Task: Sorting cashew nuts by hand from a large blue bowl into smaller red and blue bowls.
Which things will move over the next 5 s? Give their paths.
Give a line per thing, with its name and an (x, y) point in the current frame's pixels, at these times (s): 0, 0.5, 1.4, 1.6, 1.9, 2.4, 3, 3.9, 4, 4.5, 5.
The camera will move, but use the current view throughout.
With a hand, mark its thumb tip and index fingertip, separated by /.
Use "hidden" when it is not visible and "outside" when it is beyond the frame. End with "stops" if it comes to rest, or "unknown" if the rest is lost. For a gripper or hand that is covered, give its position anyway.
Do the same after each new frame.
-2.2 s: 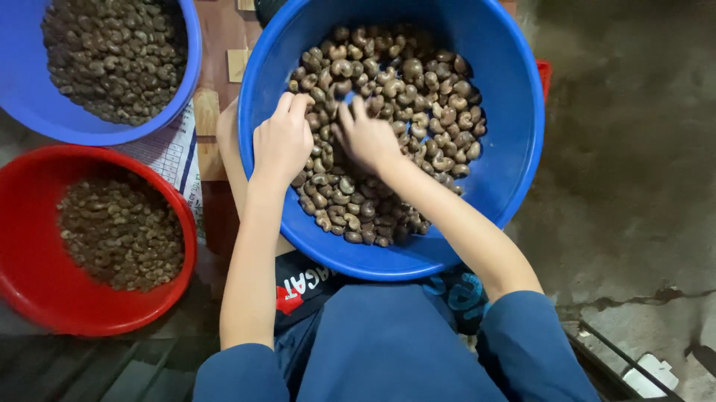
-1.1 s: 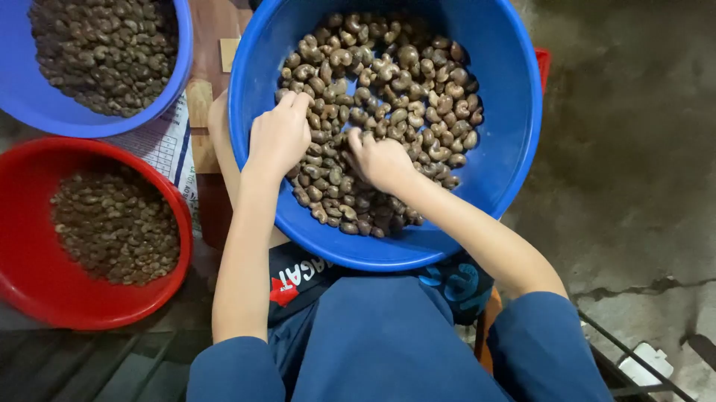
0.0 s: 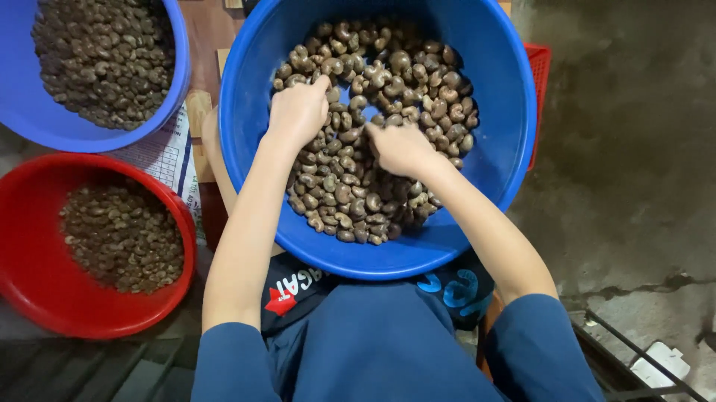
handful of brown cashew nuts: hidden hidden hidden hidden hidden (433, 81) (583, 119) hidden hidden hidden hidden
left hand: (319, 98)/(319, 89) (321, 117)/(315, 106) (437, 108)/(439, 81) (334, 93)/(334, 82) (321, 115)/(317, 97) (371, 71)/(374, 68) (376, 57)/(364, 44) (380, 135)/(385, 132) (356, 105)/(362, 100) (326, 86)/(329, 68) (358, 126)/(353, 108)
right hand: (384, 143)/(379, 131) (395, 148)/(395, 143) (436, 83)/(423, 99) (387, 104)/(383, 100) (369, 123)/(368, 105) (451, 59)/(425, 62) (613, 105)/(596, 109) (383, 84)/(384, 60) (375, 96)/(375, 73) (340, 176)/(342, 137) (369, 113)/(365, 107)

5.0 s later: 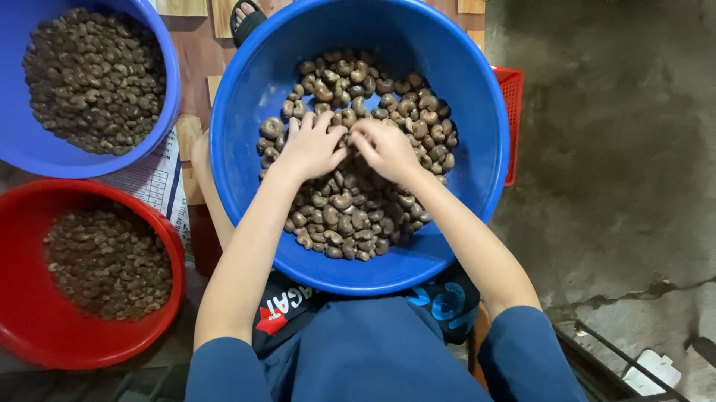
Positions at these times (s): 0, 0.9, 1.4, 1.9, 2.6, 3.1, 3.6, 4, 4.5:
handful of brown cashew nuts: hidden hidden hidden hidden (428, 97) (409, 101) (391, 105) (441, 92) (419, 87)
left hand: (344, 150)/(339, 133) (295, 101)/(301, 95) (288, 99)/(294, 88) (317, 100)/(319, 86) (351, 94)/(342, 87) (343, 123)/(343, 111) (352, 71)/(360, 63) (336, 79)/(330, 59) (347, 82)/(336, 69)
right hand: (353, 137)/(349, 132) (346, 169)/(350, 164) (359, 103)/(357, 90) (356, 105)/(351, 79) (429, 71)/(423, 70) (380, 104)/(376, 91) (394, 90)/(383, 88) (441, 63)/(435, 59) (401, 84)/(403, 81)

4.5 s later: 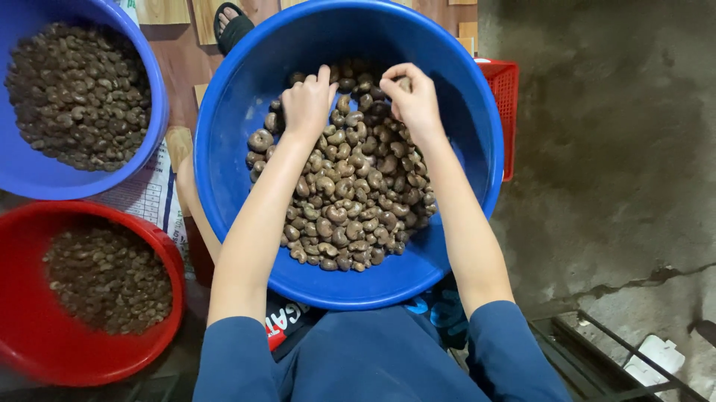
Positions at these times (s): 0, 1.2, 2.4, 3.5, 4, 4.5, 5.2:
handful of brown cashew nuts: (404, 86) hidden (326, 78) (331, 73) (336, 77) hidden hidden
left hand: (332, 82)/(320, 70) (326, 91)/(314, 78) (329, 41)/(331, 61) (331, 38)/(340, 65) (344, 46)/(351, 70) (500, 174)/(508, 157) (353, 247)/(373, 218)
right hand: (385, 83)/(387, 80) (336, 141)/(339, 152) (343, 160)/(343, 165) (347, 191)/(352, 174) (310, 233)/(305, 220) (499, 147)/(490, 144) (552, 122)/(539, 123)

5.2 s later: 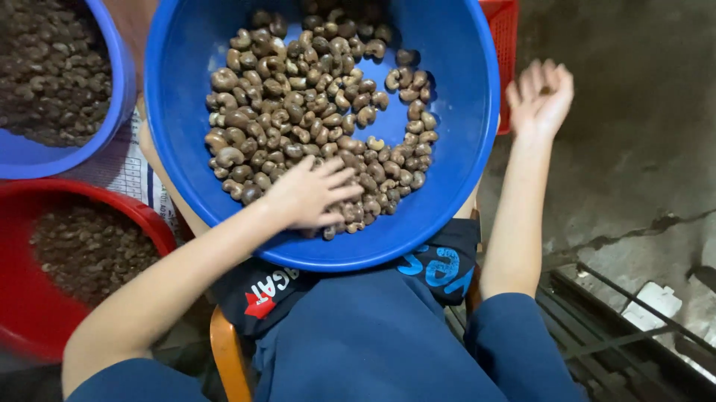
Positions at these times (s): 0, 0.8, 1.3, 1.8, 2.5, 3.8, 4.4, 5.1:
left hand: (341, 218)/(362, 186) (296, 139)/(292, 129) (284, 159)/(278, 130) (276, 109)/(267, 80) (305, 163)/(296, 151) (269, 87)/(276, 98) (300, 118)/(289, 131) (323, 166)/(317, 162)
right hand: (560, 67)/(546, 70) (349, 160)/(348, 148) (342, 143)/(331, 131) (374, 110)/(337, 91) (327, 153)/(321, 134) (326, 145)/(318, 134) (359, 99)/(350, 80) (341, 109)/(331, 97)

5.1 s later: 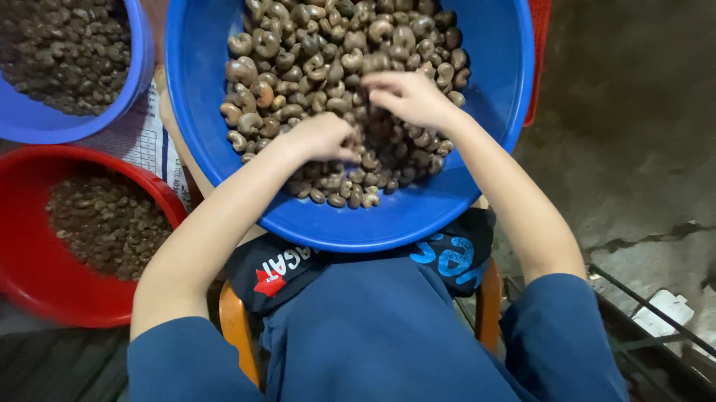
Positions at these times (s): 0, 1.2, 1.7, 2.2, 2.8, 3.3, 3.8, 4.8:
left hand: (350, 156)/(343, 151) (339, 111)/(325, 111) (425, 165)/(413, 161) (339, 78)/(328, 87) (333, 75)/(320, 77) (340, 92)/(326, 93) (339, 88)/(326, 90) (350, 113)/(337, 112)
right hand: (376, 99)/(366, 86) (384, 80)/(378, 77) (466, 26)/(463, 16) (371, 96)/(385, 43) (335, 218)/(317, 192) (395, 164)/(391, 157) (394, 146)/(390, 136) (407, 64)/(421, 60)

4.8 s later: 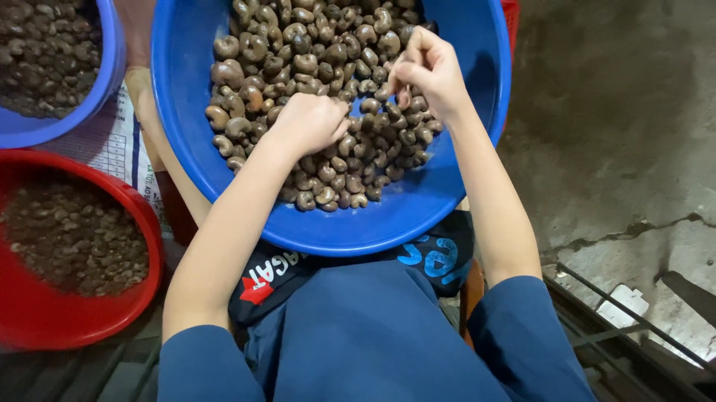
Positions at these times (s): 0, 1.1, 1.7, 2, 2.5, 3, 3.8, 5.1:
handful of brown cashew nuts: hidden hidden hidden hidden hidden (233, 46) (215, 41) (405, 70)
left hand: (341, 118)/(328, 117) (333, 107)/(319, 105) (326, 98)/(310, 95) (315, 77)/(301, 77) (288, 42)/(274, 54) (248, 22)/(244, 44) (228, 11)/(234, 26) (327, 166)/(321, 167)
right hand: (401, 71)/(414, 68) (431, 103)/(430, 96) (344, 173)/(334, 155) (331, 221)/(308, 218) (306, 136)/(274, 108) (363, 122)/(338, 115) (379, 70)/(362, 49) (396, 35)/(385, 45)

